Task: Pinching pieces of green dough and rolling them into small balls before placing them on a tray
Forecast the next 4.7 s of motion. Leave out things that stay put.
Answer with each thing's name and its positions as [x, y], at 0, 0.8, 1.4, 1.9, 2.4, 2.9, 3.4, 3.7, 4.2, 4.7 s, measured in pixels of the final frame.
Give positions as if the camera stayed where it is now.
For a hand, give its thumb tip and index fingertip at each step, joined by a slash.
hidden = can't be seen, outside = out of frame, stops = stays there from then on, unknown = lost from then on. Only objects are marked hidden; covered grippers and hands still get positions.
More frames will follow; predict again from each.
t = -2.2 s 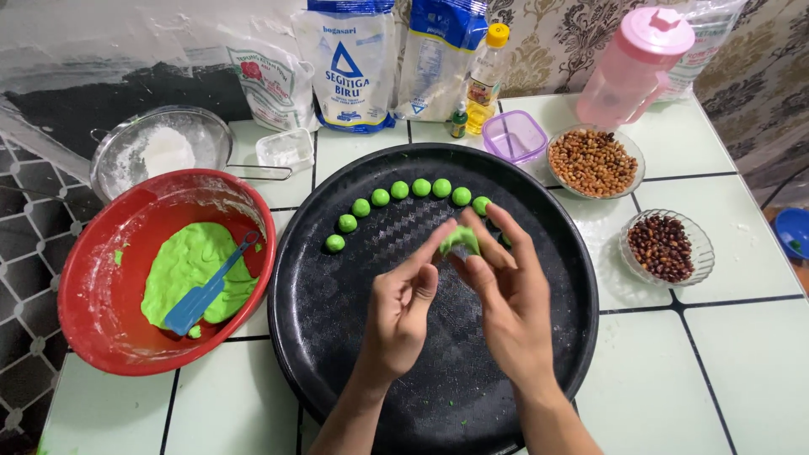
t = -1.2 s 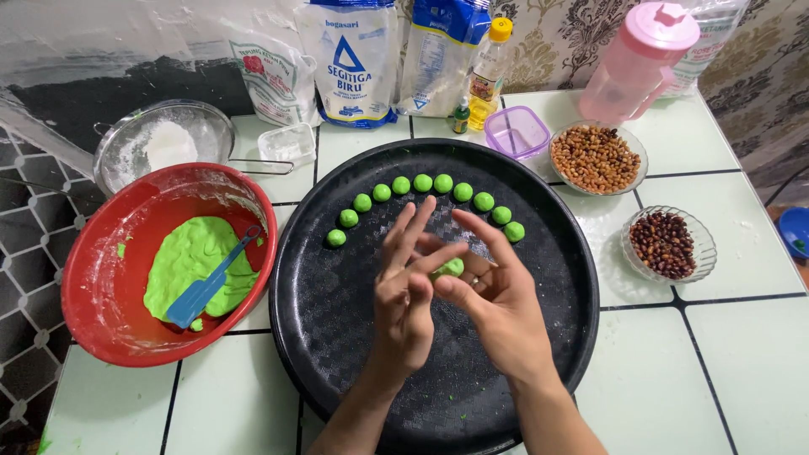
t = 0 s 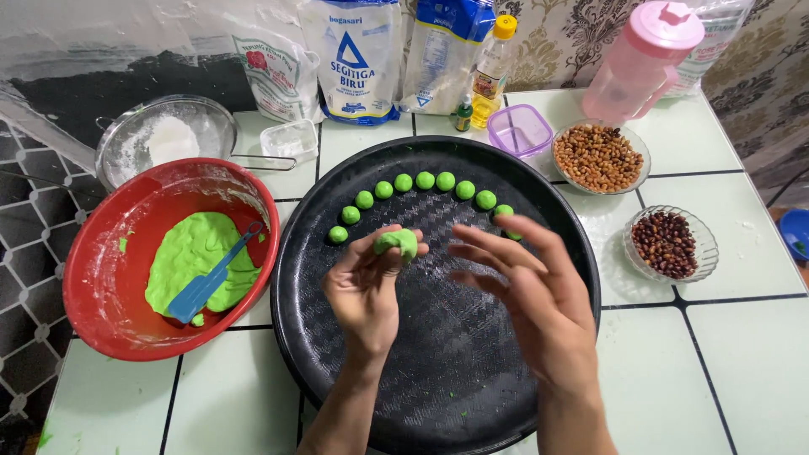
small piece of green dough: [398, 243] [464, 253] [369, 255] [365, 245] [425, 269] [499, 223] [444, 271] [454, 273] [419, 237] [453, 255]
left hand: [399, 250]/[398, 232] [429, 274]/[431, 218] [363, 264]/[381, 268] [319, 309]/[386, 230] [470, 330]/[431, 247] [304, 259]/[397, 186] [435, 267]/[445, 255] [449, 271]/[450, 258] [434, 262]/[413, 215] [432, 272]/[457, 237]
right hand: [519, 273]/[501, 222] [477, 266]/[479, 204] [535, 239]/[483, 196] [527, 238]/[461, 202] [553, 256]/[454, 210] [499, 241]/[514, 193] [449, 285]/[449, 213] [446, 279]/[457, 223] [479, 325]/[450, 220] [458, 264]/[475, 212]

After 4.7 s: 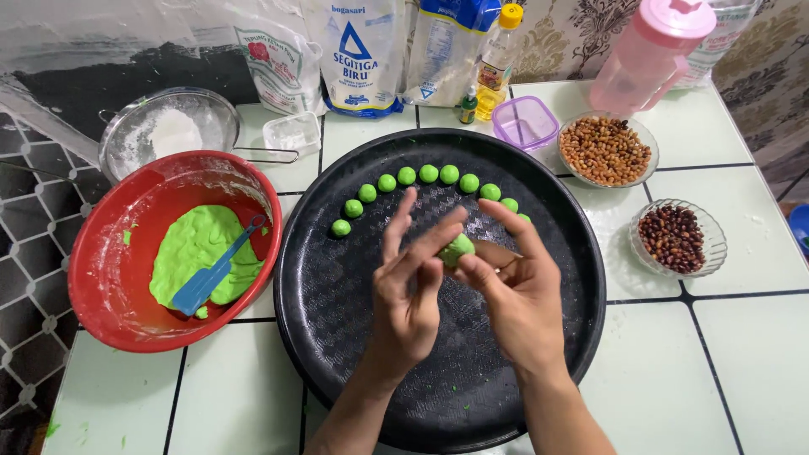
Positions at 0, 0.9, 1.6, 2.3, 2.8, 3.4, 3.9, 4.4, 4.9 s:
small piece of green dough: [456, 249] [416, 231] [460, 263] [424, 238] [458, 242] [449, 257] [459, 220] [461, 244] [453, 264]
left hand: [436, 265]/[461, 230] [425, 247]/[414, 207] [469, 273]/[464, 227] [428, 250]/[422, 221] [422, 274]/[452, 212] [438, 262]/[464, 226] [452, 248]/[452, 201] [439, 270]/[427, 198] [436, 293]/[423, 228]
right hand: [462, 258]/[479, 205] [483, 316]/[512, 225] [464, 270]/[481, 218] [591, 302]/[525, 201] [459, 259]/[474, 213] [451, 271]/[464, 215] [493, 274]/[510, 190] [453, 254]/[450, 218] [506, 201]/[484, 179]

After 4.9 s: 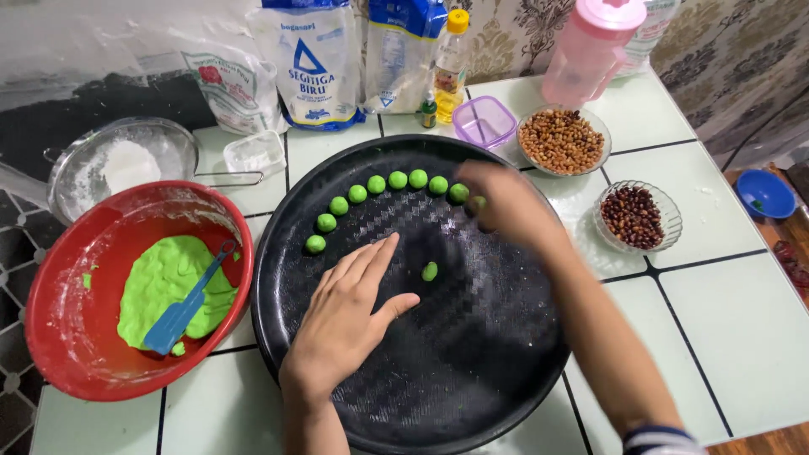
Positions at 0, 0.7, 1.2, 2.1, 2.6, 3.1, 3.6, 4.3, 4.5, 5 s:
small piece of green dough: [430, 270] [430, 270] [426, 266] [419, 259] [424, 261] [425, 257] [424, 221] [431, 256] [428, 263] [441, 225]
left hand: [415, 300]/[395, 237] [423, 284]/[388, 219] [354, 248]/[384, 208] [403, 262]/[399, 230] [431, 265]/[428, 256] [425, 261]/[425, 249] [423, 253]/[414, 212] [418, 261]/[428, 244] [429, 276]/[423, 227] [422, 259]/[429, 220]
right hand: [474, 200]/[450, 181] [463, 110]/[471, 138] [409, 287]/[378, 232] [435, 271]/[419, 253] [421, 265]/[410, 224] [428, 271]/[431, 227] [439, 260]/[444, 199] [429, 272]/[431, 219] [434, 270]/[444, 227] [455, 247]/[467, 198]

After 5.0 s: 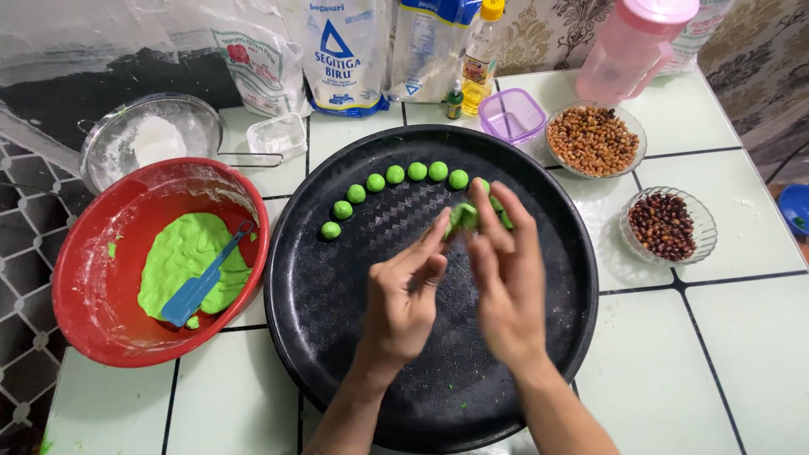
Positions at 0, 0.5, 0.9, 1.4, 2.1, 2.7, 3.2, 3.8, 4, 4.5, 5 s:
small piece of green dough: [461, 219] [413, 242] [443, 253] [465, 223] [434, 261] [445, 277] [475, 225] [422, 255] [449, 251] [449, 257] [443, 247]
left hand: [439, 252]/[449, 212] [406, 247]/[415, 227] [443, 262]/[436, 214] [439, 250]/[455, 213] [392, 269]/[441, 231] [441, 278]/[450, 267] [472, 270]/[472, 215] [425, 258]/[431, 244] [411, 278]/[450, 223] [419, 247]/[421, 235] [445, 258]/[443, 228]
right hand: [474, 242]/[490, 192] [463, 261]/[463, 212] [448, 263]/[462, 212] [476, 233]/[488, 184] [432, 272]/[446, 207] [438, 292]/[445, 222] [485, 238]/[545, 171] [439, 282]/[451, 208] [442, 264]/[460, 203] [451, 263]/[466, 215] [460, 253]/[470, 192]

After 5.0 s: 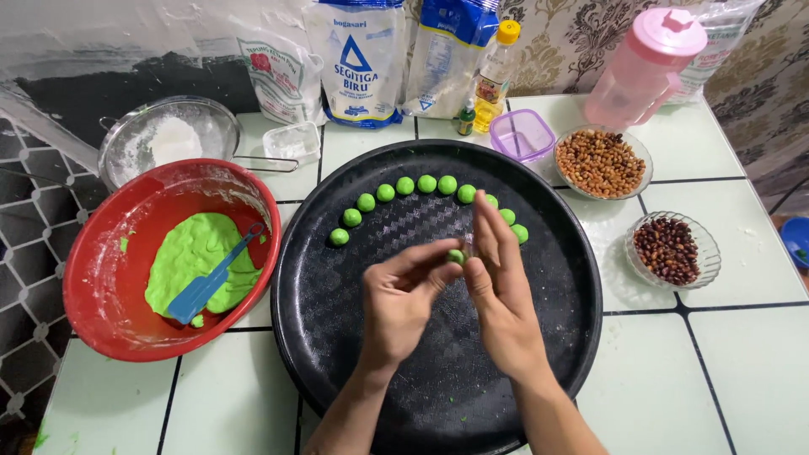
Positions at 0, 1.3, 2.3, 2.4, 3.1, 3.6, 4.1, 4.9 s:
small piece of green dough: [455, 257] [463, 286] [476, 230] [447, 236] [458, 277] [475, 233] [426, 258] [467, 251]
left hand: [456, 268]/[456, 239] [457, 291]/[471, 268] [466, 270]/[465, 225] [449, 262]/[441, 222] [466, 283]/[476, 254] [462, 275]/[464, 221] [433, 262]/[439, 245] [443, 264]/[456, 246]
right hand: [472, 263]/[484, 205] [454, 306]/[458, 231] [489, 277]/[532, 206] [491, 307]/[525, 219] [459, 278]/[473, 233] [484, 263]/[524, 205] [471, 277]/[476, 229] [476, 260]/[491, 208]

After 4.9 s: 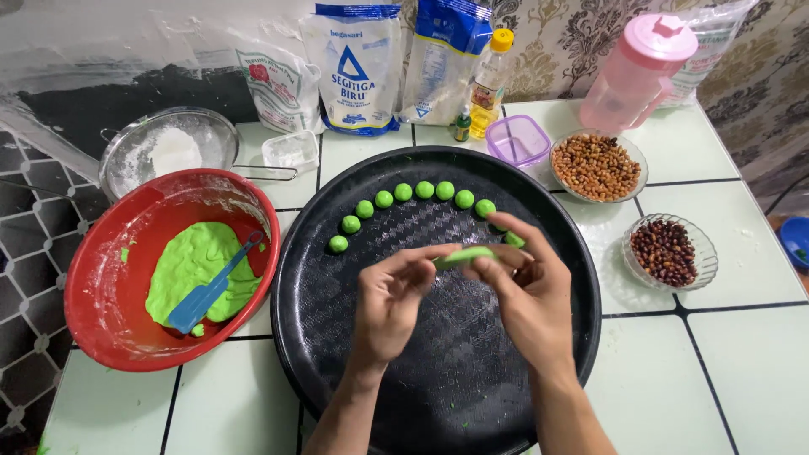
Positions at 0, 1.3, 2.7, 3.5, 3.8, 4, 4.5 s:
small piece of green dough: [464, 257] [473, 266] [453, 272] [440, 234] [434, 266] [459, 263] [465, 265]
left hand: [440, 269]/[452, 252] [453, 295]/[464, 250] [457, 286]/[453, 249] [434, 263]/[435, 227] [426, 269]/[440, 254] [434, 295]/[462, 250] [458, 296]/[442, 245]
right hand: [473, 265]/[487, 214] [462, 277]/[477, 217] [465, 277]/[461, 225] [475, 315]/[513, 231] [462, 291]/[466, 233] [473, 270]/[488, 224] [467, 268]/[488, 226]

